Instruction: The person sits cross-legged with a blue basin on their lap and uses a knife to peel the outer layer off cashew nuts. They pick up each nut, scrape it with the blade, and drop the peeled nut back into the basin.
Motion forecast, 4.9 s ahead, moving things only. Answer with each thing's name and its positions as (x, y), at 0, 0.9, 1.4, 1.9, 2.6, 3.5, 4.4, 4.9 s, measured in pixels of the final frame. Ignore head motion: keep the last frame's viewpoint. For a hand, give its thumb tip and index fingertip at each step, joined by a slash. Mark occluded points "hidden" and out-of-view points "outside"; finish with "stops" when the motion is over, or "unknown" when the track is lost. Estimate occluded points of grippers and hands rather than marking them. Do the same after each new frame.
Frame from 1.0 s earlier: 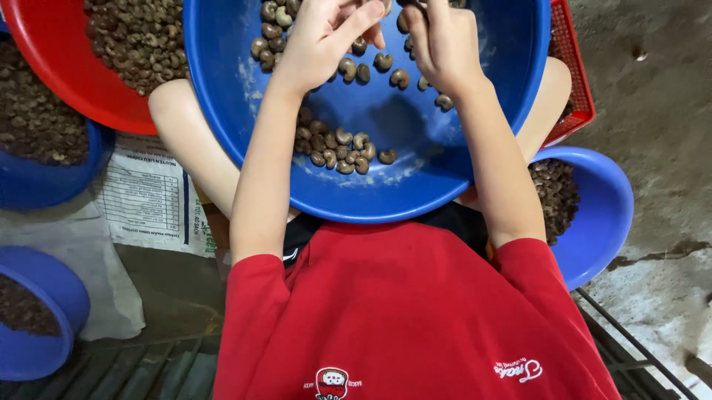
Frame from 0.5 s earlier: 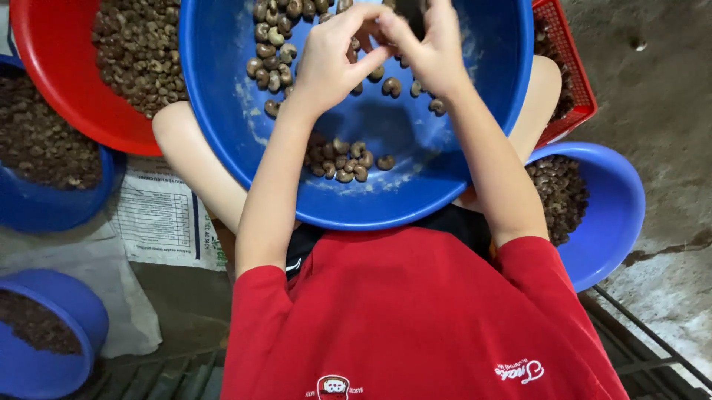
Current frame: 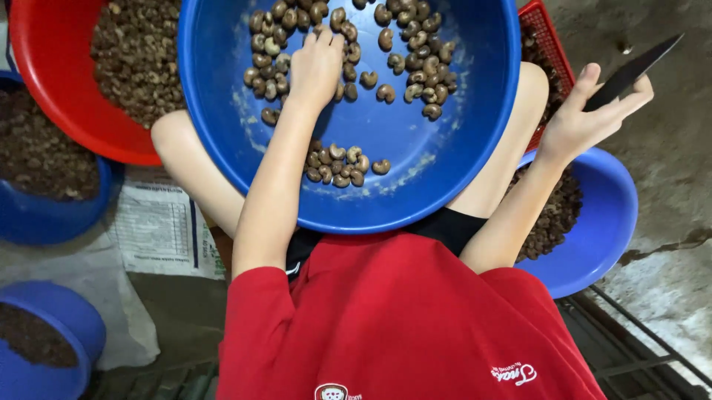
dark-bladed knife: (626, 76) (364, 31) (360, 29) (397, 16) (383, 17) (374, 31) (414, 16) (611, 20)
brown cashew nut: hidden (327, 11) (327, 17) (352, 40) (347, 29) (339, 25) (358, 34) hidden
left hand: (334, 57)/(334, 43) (332, 22)/outside (333, 28)/(323, 7) (357, 49)/(359, 26) (351, 43)/(339, 29) (338, 39)/(339, 13) (354, 51)/(356, 50) (344, 69)/(341, 58)
right hand: (596, 63)/(623, 67) (382, 39)/(385, 22) (378, 45)/(382, 35) (383, 28)/(388, 0) (388, 36)/(390, 18) (387, 43)/(385, 25) (400, 17)/outside (566, 25)/(588, 8)

